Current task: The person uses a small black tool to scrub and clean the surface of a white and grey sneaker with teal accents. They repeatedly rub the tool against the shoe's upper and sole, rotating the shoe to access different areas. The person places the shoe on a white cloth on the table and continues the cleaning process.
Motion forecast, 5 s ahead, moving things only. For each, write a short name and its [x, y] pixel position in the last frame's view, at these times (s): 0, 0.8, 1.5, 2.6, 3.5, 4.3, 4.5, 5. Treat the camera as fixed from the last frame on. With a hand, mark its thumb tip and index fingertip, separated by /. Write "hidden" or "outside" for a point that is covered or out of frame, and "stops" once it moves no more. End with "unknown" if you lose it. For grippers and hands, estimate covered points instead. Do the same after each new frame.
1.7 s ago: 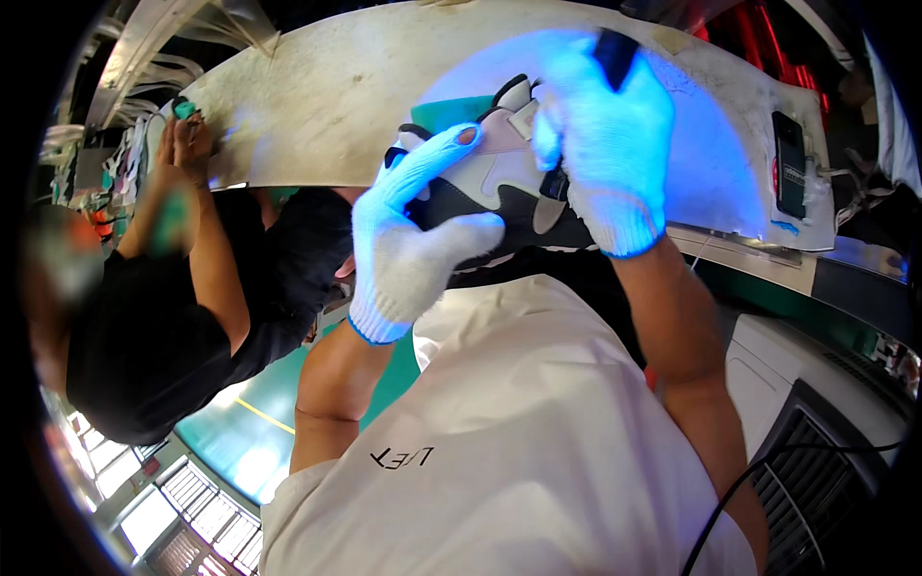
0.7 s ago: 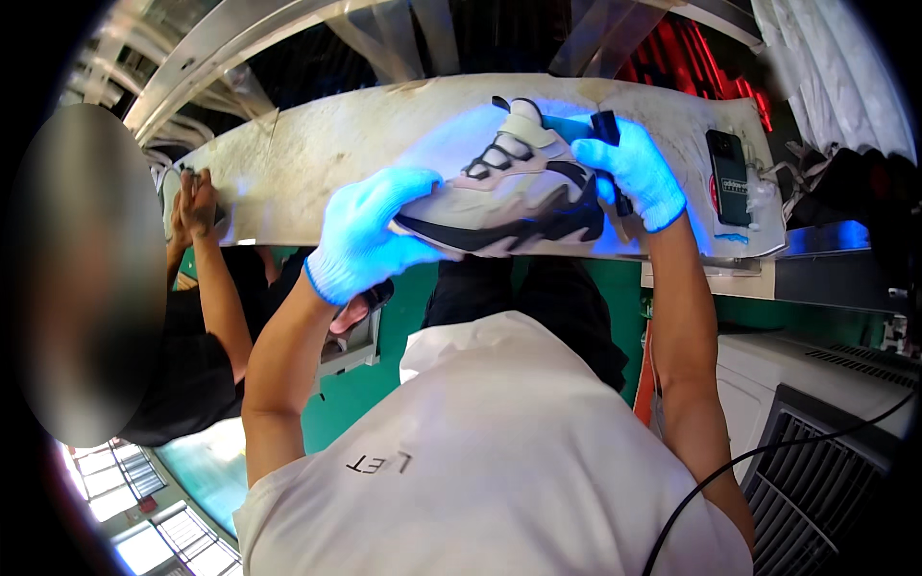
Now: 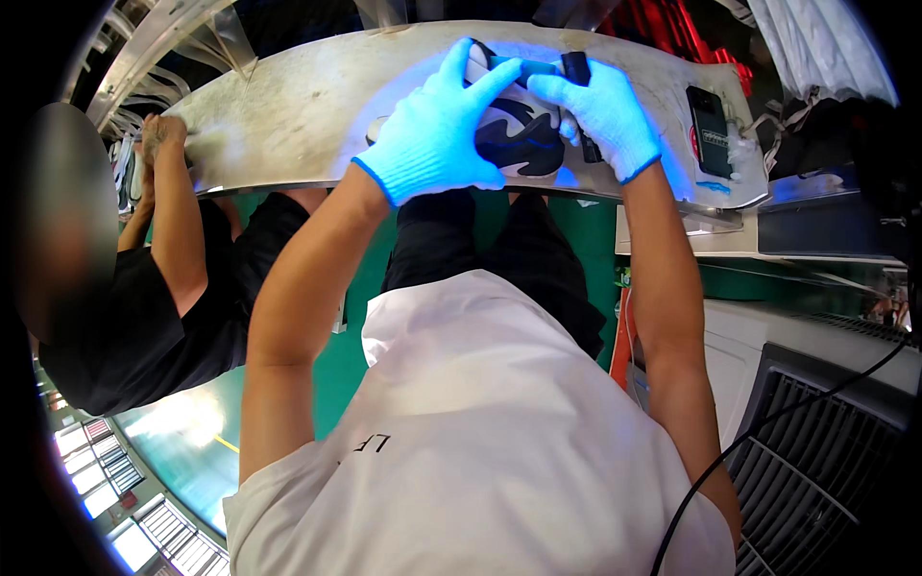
white and grey sneaker with teal insert: [490, 122] [500, 150] [485, 138] [480, 129] [484, 158] [475, 144] stops
black-handled knife tool: [583, 108] [564, 114] [565, 91] [600, 71] [619, 93] stops
left hand: [490, 173]/[513, 62] [505, 199]/[539, 97] [472, 185]/[497, 83] [503, 180]/[498, 90] [487, 208]/[499, 137] [494, 206]/[512, 116] [440, 211]/[435, 100] [456, 190]/[439, 114]
right hand: [531, 85]/[540, 90] [624, 61]/[578, 70] [604, 44]/[562, 67] [567, 34]/[571, 55] [522, 214]/[518, 143] [498, 190]/[501, 129] [505, 176]/[517, 127] [505, 182]/[519, 139]

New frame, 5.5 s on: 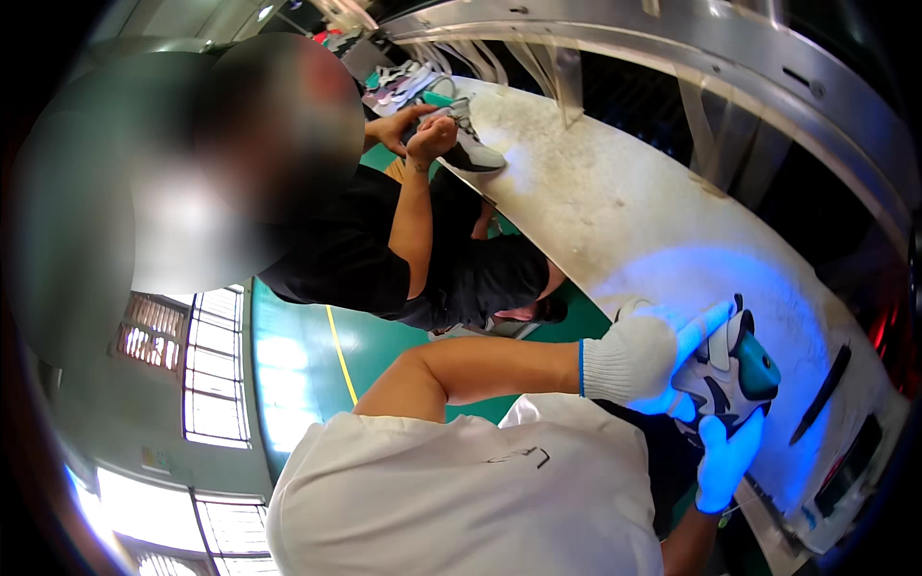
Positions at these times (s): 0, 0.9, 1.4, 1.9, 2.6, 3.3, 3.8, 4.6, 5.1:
white and grey sneaker with teal insert: [716, 370] [725, 326] [727, 337] [719, 343] [697, 394] [728, 344] [754, 284] [760, 317] hidden
black-handled knife tool: [821, 393] [789, 393] [780, 392] [786, 374] [788, 384] [794, 404] [766, 405] [796, 426] [811, 436]
left hand: [675, 413]/[717, 302] [697, 360]/[727, 302] [694, 370]/[729, 302] [686, 364]/[723, 313] [679, 388]/[702, 375] [722, 362]/[739, 294] [716, 312]/[742, 247] [711, 350]/[740, 290] [683, 291]/[669, 217]
right hand: [705, 420]/[745, 388] [797, 352]/[790, 361] [802, 348]/[790, 337] [787, 321]/[776, 329] [763, 338]/[753, 348] [813, 343]/[800, 355] [754, 356]/[769, 359] [814, 374]/[832, 350] unknown

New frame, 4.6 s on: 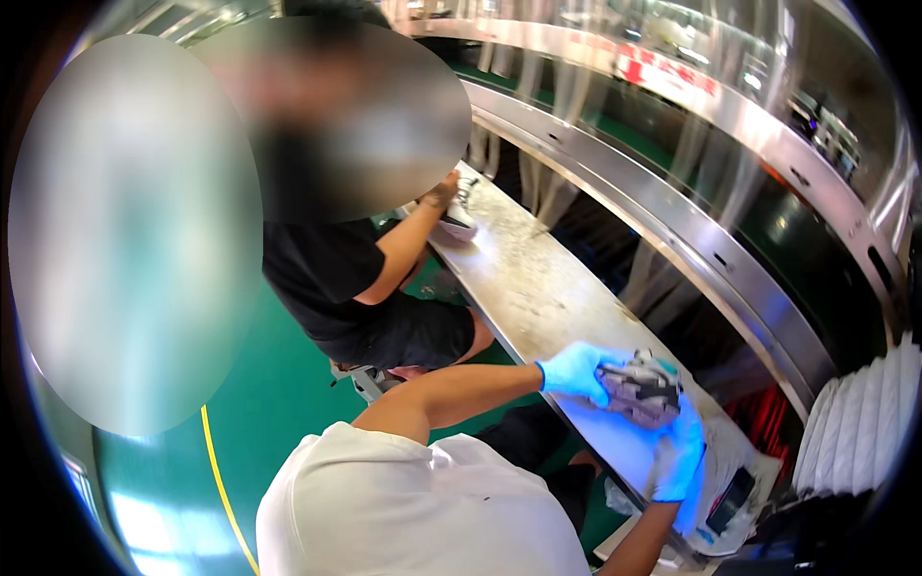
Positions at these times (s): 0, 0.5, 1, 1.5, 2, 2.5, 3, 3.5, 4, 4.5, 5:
white and grey sneaker with teal insert: [638, 389] [801, 270] hidden hidden hidden hidden hidden hidden hidden hidden hidden
black-handled knife tool: [674, 460] [688, 469] [688, 469] [688, 469] [688, 469] [688, 469] [686, 467] [684, 464] [699, 459] [693, 447] [714, 459]
left hand: [603, 406]/[626, 367] [596, 355]/[599, 304] [556, 360]/[561, 335] [551, 363]/[561, 336] [534, 362]/[551, 332] [547, 354]/[553, 331] [554, 353]/[554, 335] [771, 337]/[780, 321] [846, 356]/[847, 345] [823, 309]/[821, 289] [690, 247]/[701, 198]
right hand: [682, 429]/[695, 415] [808, 351]/[814, 315] [821, 151]/[834, 157] [784, 423]/[790, 423] [813, 463]/[818, 461] [793, 430]/[801, 422] [691, 326]/[697, 312] [672, 466]/[690, 456] [679, 455]/[695, 444] [676, 448]/[686, 441] [695, 455]/[719, 450]

